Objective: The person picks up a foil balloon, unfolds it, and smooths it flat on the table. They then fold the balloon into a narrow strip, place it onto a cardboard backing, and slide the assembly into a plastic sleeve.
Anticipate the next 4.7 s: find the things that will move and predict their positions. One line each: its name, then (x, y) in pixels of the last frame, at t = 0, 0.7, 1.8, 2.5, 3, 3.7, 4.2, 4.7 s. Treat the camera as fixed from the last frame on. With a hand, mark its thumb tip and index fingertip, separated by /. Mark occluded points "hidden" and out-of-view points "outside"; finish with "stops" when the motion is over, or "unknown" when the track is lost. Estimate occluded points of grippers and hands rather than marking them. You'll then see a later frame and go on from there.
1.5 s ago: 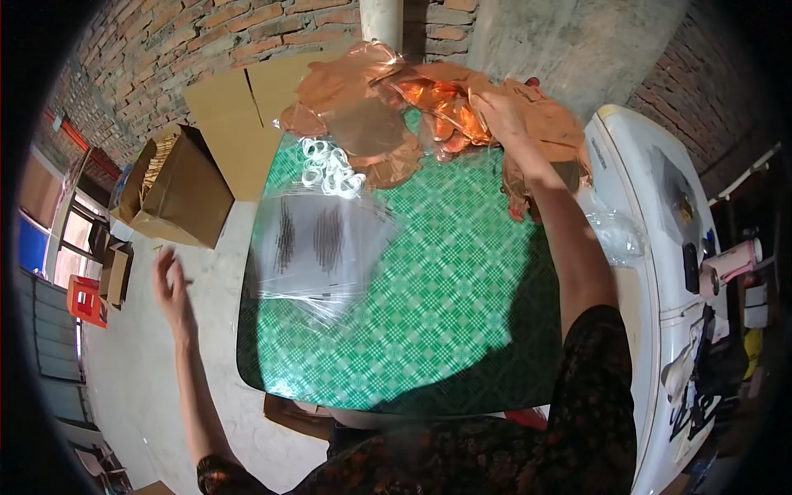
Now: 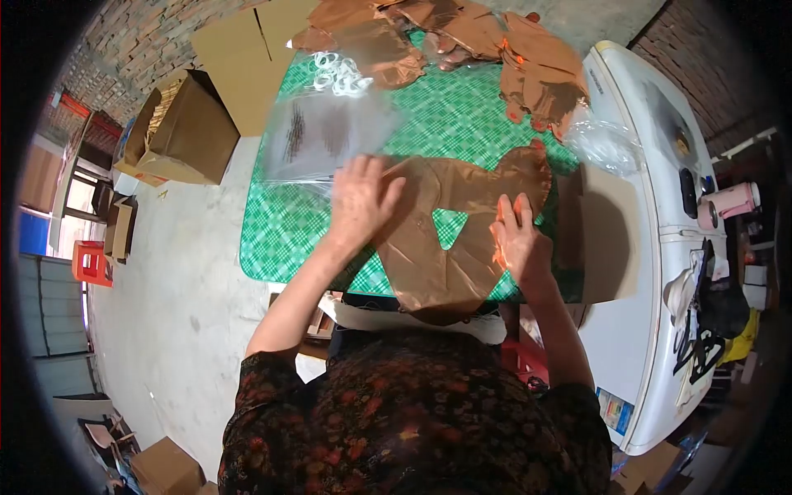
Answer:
copper foil balloon with triangular hole: (448, 223) (448, 222) (440, 212) (437, 203) stops
left hand: (399, 183)/(386, 164) (361, 166)/(351, 163) (337, 130)/(328, 120) (415, 195)/(404, 152) (346, 185)/(359, 171) (285, 150)/(293, 148) (241, 143)/(250, 147) (284, 145)/(287, 148)
right hand: (496, 226)/(501, 203) (498, 224)/(505, 198) (497, 228)/(505, 199) (485, 193)/(489, 170) (335, 146)/(327, 141) (267, 107)/(264, 116) (273, 100)/(269, 112) (275, 98)/(276, 95)

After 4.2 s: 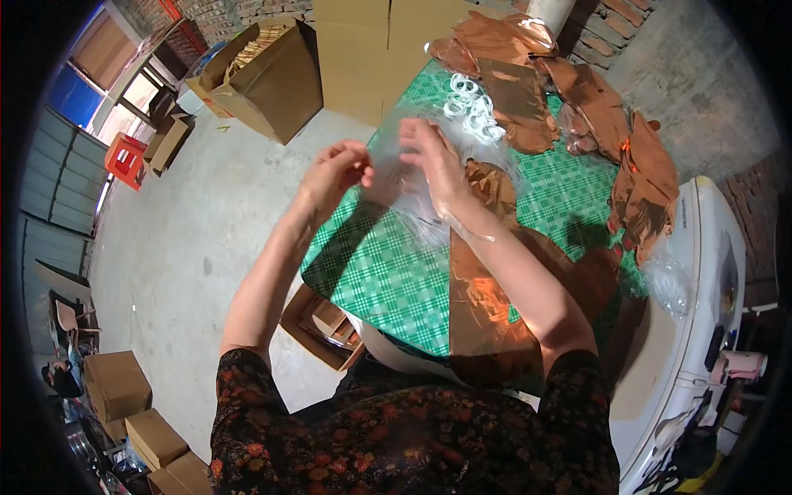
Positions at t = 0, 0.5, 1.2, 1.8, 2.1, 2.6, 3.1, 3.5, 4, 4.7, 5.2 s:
long copper foil balloon: (510, 84) (510, 84) (510, 84) (511, 89) (511, 91) (523, 97) (524, 102) (525, 102) (527, 92) (528, 66) (549, 39)
left hand: (359, 145)/(366, 153) (414, 178)/(414, 181) (285, 130)/(280, 133) (424, 91)/(423, 81) (455, 87)/(462, 70) (524, 106)/(519, 97) (527, 96)/(516, 89) (521, 95)/(513, 94) (525, 97)/(518, 88) (523, 36)/(521, 28) (553, 4)/outside
right hand: (421, 120)/(402, 124) (424, 119)/(420, 112) (628, 408)/(559, 405) (534, 149)/(534, 139) (544, 130)/(544, 130) (558, 107)/(561, 102) (538, 147)/(540, 144) (549, 122)/(550, 124) (553, 97)/(558, 97) (522, 103)/(525, 102) (505, 67)/(515, 46)

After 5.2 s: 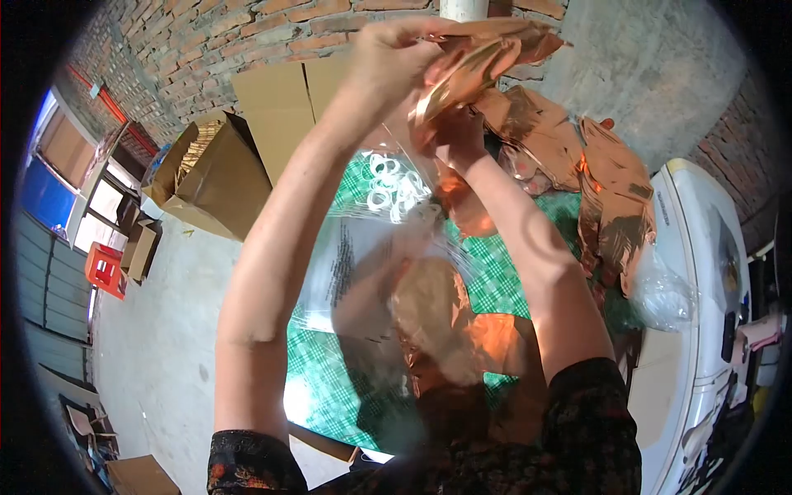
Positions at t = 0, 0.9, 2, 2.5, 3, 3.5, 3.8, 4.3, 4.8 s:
long copper foil balloon: (464, 77) (394, 108) (428, 474) outside outside outside (439, 491) (522, 446) (537, 435)
right hand: (424, 127)/(430, 98) (556, 113)/(465, 107) (624, 394)/(620, 379) (463, 490)/(472, 461) (476, 475)/(491, 453) (481, 465)/(495, 439) (508, 446)/(517, 426) (607, 291)/(613, 281) (599, 269)/(608, 263)

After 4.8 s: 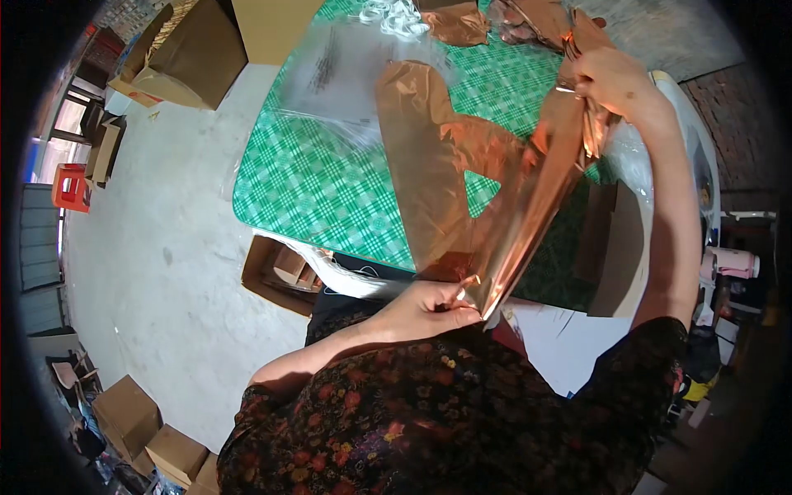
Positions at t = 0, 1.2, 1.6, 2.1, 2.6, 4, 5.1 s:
long copper foil balloon: (535, 198) (484, 205) (481, 210) (478, 205) (478, 207) (493, 197) (497, 200)
left hand: (470, 318)/(478, 310) (428, 295)/(431, 297) (426, 286)/(427, 289) (426, 279)/(427, 290) (413, 267)/(424, 286) (420, 279)/(428, 287) (419, 273)/(427, 292)
right hand: (580, 83)/(590, 80) (498, 100)/(503, 95) (498, 105)/(507, 105) (496, 101)/(500, 97) (500, 103)/(501, 95) (491, 97)/(494, 87) (486, 140)/(506, 108)

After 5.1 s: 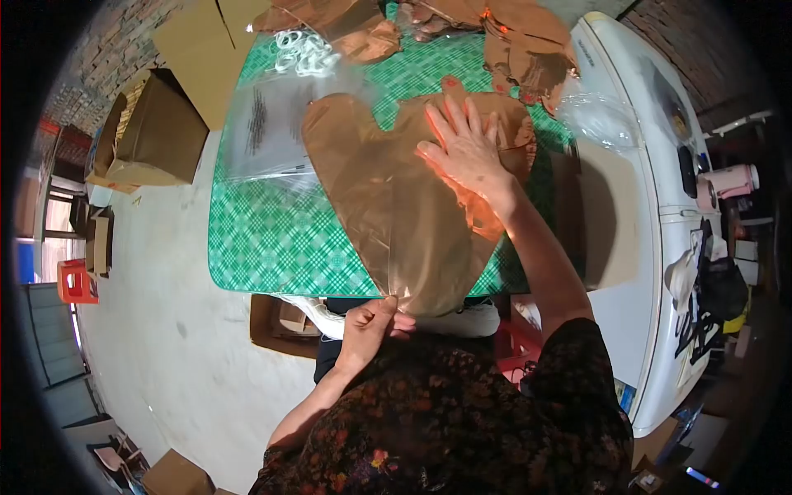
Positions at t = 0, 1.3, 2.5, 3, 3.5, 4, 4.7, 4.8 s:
copper foil balloon with valve tab: (530, 52) (535, 37) (442, 17) (261, 21) (243, 159) (249, 187) (351, 360) (372, 391)
left hand: (389, 298)/(404, 313) (453, 150)/(447, 117) outside (171, 33)/(193, 19) (164, 197)/(182, 147) (156, 223)/(177, 181) (341, 359)/(330, 327) (329, 347)/(325, 336)
right hand: (421, 147)/(433, 108) (499, 73)/(511, 64) outside (480, 130)/(483, 104) (322, 255)/(332, 221) (357, 232)/(360, 191) (378, 408)/(411, 388) (408, 444)/(440, 425)

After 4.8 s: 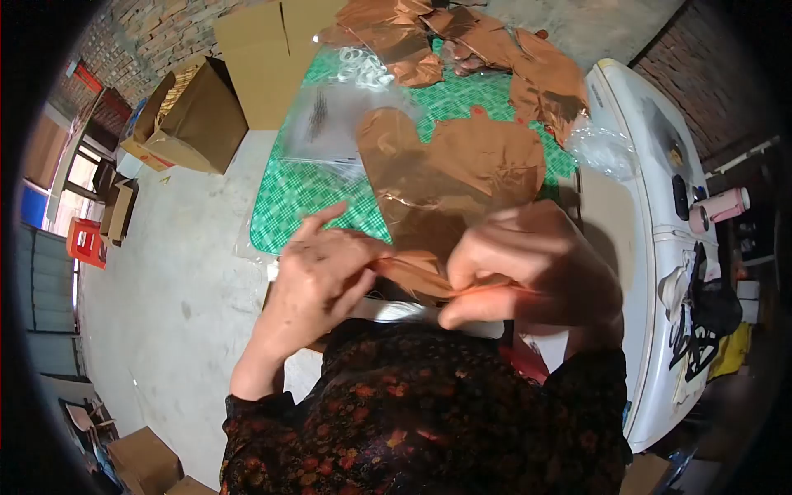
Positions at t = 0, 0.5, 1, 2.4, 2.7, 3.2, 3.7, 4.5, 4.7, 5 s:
copper foil balloon with valve tab: (421, 275) (483, 240) (478, 207) (468, 204) (468, 204) (462, 207) (465, 206) (468, 204) stops
left hand: (377, 268)/(378, 256) (376, 288)/(372, 286) (440, 287)/(435, 295) (427, 294)/(410, 302) (378, 209)/(371, 200) (203, 192)/(205, 194) (371, 169)/(375, 123) (455, 204)/(453, 165) stops
right hand: (447, 313)/(474, 292) (561, 150)/(562, 135) (461, 111)/(468, 108) (441, 128)/(453, 120) (439, 124)/(455, 117) (440, 128)/(453, 120) (441, 127)/(454, 120) (452, 110)/(460, 100) (450, 147)/(452, 121) (465, 161)/(479, 131)

